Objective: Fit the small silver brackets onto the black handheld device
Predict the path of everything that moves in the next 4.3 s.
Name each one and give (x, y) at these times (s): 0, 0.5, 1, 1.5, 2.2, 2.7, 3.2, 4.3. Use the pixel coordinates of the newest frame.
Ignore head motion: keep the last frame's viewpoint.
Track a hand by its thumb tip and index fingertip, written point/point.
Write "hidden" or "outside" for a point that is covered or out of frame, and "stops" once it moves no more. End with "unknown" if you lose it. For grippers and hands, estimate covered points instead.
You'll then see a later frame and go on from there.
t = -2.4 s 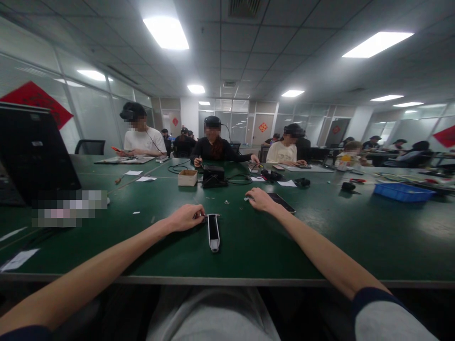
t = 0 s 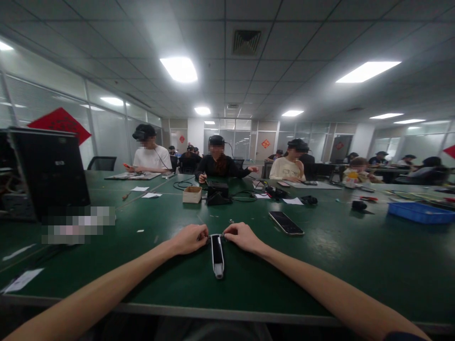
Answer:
right hand: (226, 235)/(223, 235) (227, 237)/(223, 237) (226, 237)/(224, 237) (227, 237)/(226, 238) (241, 226)/(239, 226) (248, 226)/(245, 225) (233, 234)/(231, 234) (229, 239)/(228, 237)

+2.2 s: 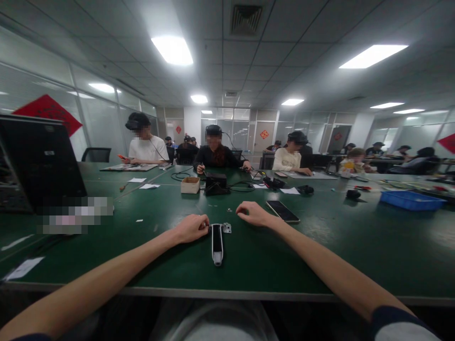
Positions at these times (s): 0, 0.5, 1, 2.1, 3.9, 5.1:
right hand: (239, 215)/(237, 215) (246, 215)/(243, 214) (232, 222)/(230, 223) (227, 227)/(226, 225) (229, 215)/(228, 216) (229, 216)/(228, 218)

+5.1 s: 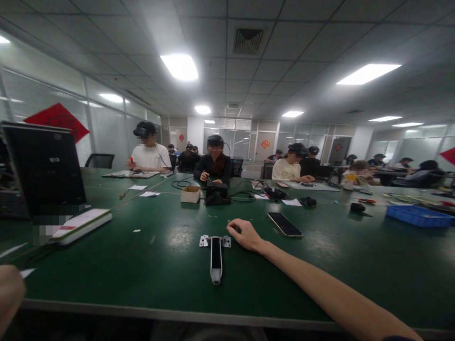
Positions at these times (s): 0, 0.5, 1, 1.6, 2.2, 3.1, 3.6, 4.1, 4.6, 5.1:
right hand: (227, 228)/(227, 230) (228, 227)/(227, 229) (234, 220)/(231, 220) (230, 224)/(228, 225) (226, 228)/(221, 226) (219, 236)/(217, 230) (229, 234)/(230, 237) (227, 240)/(227, 240) (226, 240)/(226, 240) (232, 223)/(231, 218)

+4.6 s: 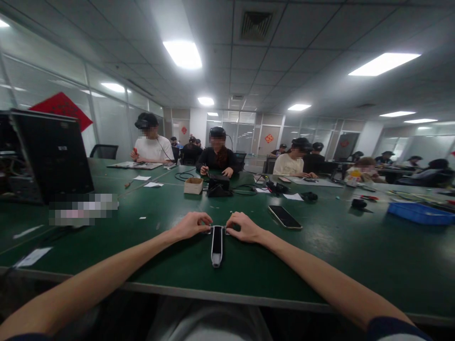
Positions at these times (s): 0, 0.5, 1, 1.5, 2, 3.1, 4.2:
right hand: (229, 230)/(228, 230) (234, 214)/(234, 210) (236, 215)/(238, 217) (232, 225)/(229, 226) (228, 230)/(227, 229) stops

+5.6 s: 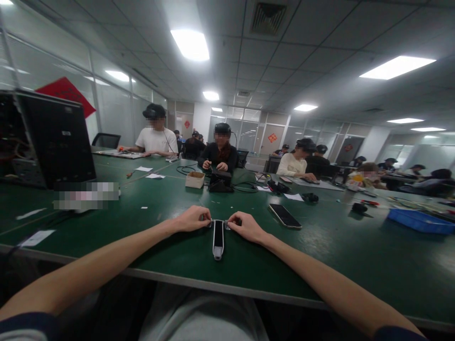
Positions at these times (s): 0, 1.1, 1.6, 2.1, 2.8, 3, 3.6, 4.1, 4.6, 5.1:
right hand: (229, 223)/(229, 223) (229, 223)/(228, 223) (229, 224)/(229, 222) (229, 222)/(228, 223) (230, 218)/(228, 222) (231, 217)/(229, 221) (231, 216)/(229, 222) (236, 212)/(234, 212) (232, 208)/(232, 209) (232, 208)/(231, 209)

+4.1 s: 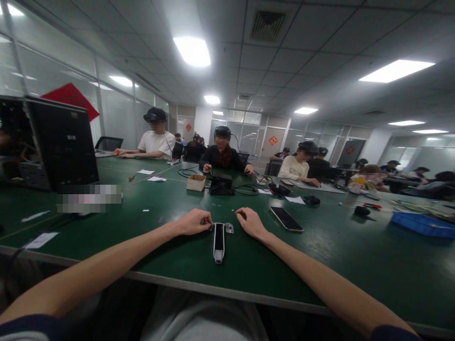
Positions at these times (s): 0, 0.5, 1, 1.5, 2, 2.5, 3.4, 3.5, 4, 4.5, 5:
left hand: (210, 225)/(211, 225) (211, 226)/(211, 225) (212, 226)/(212, 225) (214, 224)/(215, 223) (224, 221)/(224, 222) (216, 221)/(215, 219) stops
right hand: (237, 214)/(235, 214) (234, 211)/(233, 212) (233, 211)/(232, 212) (233, 214)/(232, 215) (225, 222)/(223, 220) (231, 218)/(229, 216) (233, 225)/(232, 224) (233, 225)/(232, 224) (233, 224)/(232, 224) (233, 225)/(232, 224) (250, 207)/(251, 208)

